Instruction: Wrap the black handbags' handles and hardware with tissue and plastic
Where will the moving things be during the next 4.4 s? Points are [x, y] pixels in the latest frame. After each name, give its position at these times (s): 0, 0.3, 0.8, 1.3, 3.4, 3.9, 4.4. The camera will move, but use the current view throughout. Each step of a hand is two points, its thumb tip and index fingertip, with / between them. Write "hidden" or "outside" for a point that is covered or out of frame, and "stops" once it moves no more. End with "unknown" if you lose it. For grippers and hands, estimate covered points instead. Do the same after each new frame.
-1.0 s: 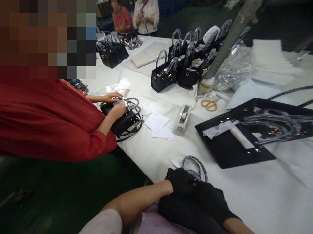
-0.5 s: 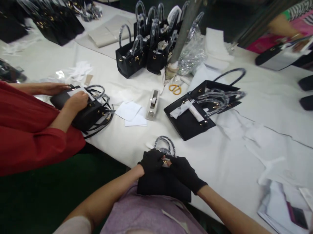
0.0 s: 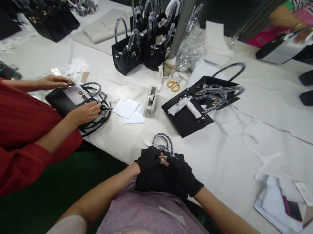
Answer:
black handbag with plastic-wrapped handles: [160, 174] [160, 173] [159, 175] [159, 172] [208, 180] [243, 183] [277, 185]
black handbag with tissue-wrapped hardware: [188, 112] [188, 112] [188, 112] [188, 112] [188, 112] [194, 120] [180, 141]
left hand: [160, 158]/[161, 157] [160, 159]/[162, 158] [163, 163]/[163, 158] [166, 161]/[170, 163] [191, 170]/[196, 169] [192, 114]/[201, 107] [187, 135]/[194, 130]
right hand: [166, 161]/[162, 158] [164, 162]/[160, 159] [167, 160]/[167, 154] [167, 165]/[163, 161] unknown

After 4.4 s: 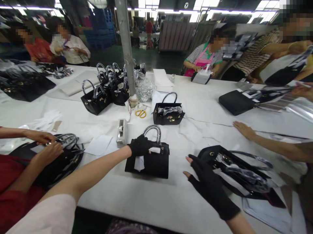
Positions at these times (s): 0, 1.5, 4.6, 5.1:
black handbag with tissue-wrapped hardware: [148, 160] [137, 206] [140, 199] [140, 203]
right hand: [178, 170]/[178, 157] [141, 194]/[140, 195] unknown

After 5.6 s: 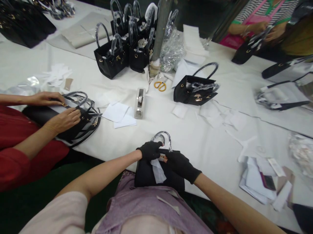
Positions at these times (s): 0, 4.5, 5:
left hand: [158, 155]/[163, 146] [147, 131]/[144, 128] [161, 141]/[156, 139]
right hand: [164, 158]/[162, 155] [179, 155]/[177, 151] [173, 143]/[172, 140]

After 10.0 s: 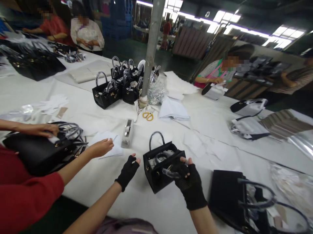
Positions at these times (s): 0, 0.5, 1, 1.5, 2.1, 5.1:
black handbag with gold clasp: [164, 166] [178, 188] [166, 187] [156, 189] [157, 174] [153, 199]
left hand: [140, 159]/[137, 155] [164, 190]/[161, 171] [145, 176]/[154, 168] [139, 185]/[141, 174] [148, 168]/[149, 166] [144, 193]/[142, 187]

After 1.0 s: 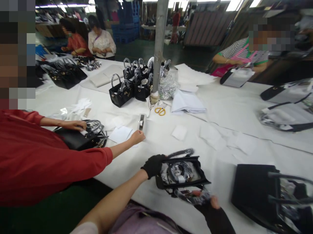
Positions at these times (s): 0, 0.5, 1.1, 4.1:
black handbag with gold clasp: [181, 174] [171, 174] [171, 161] [168, 183]
left hand: [160, 163]/[168, 157] [154, 169]/[156, 160] [162, 155]/[162, 154] [159, 178]/[157, 173]

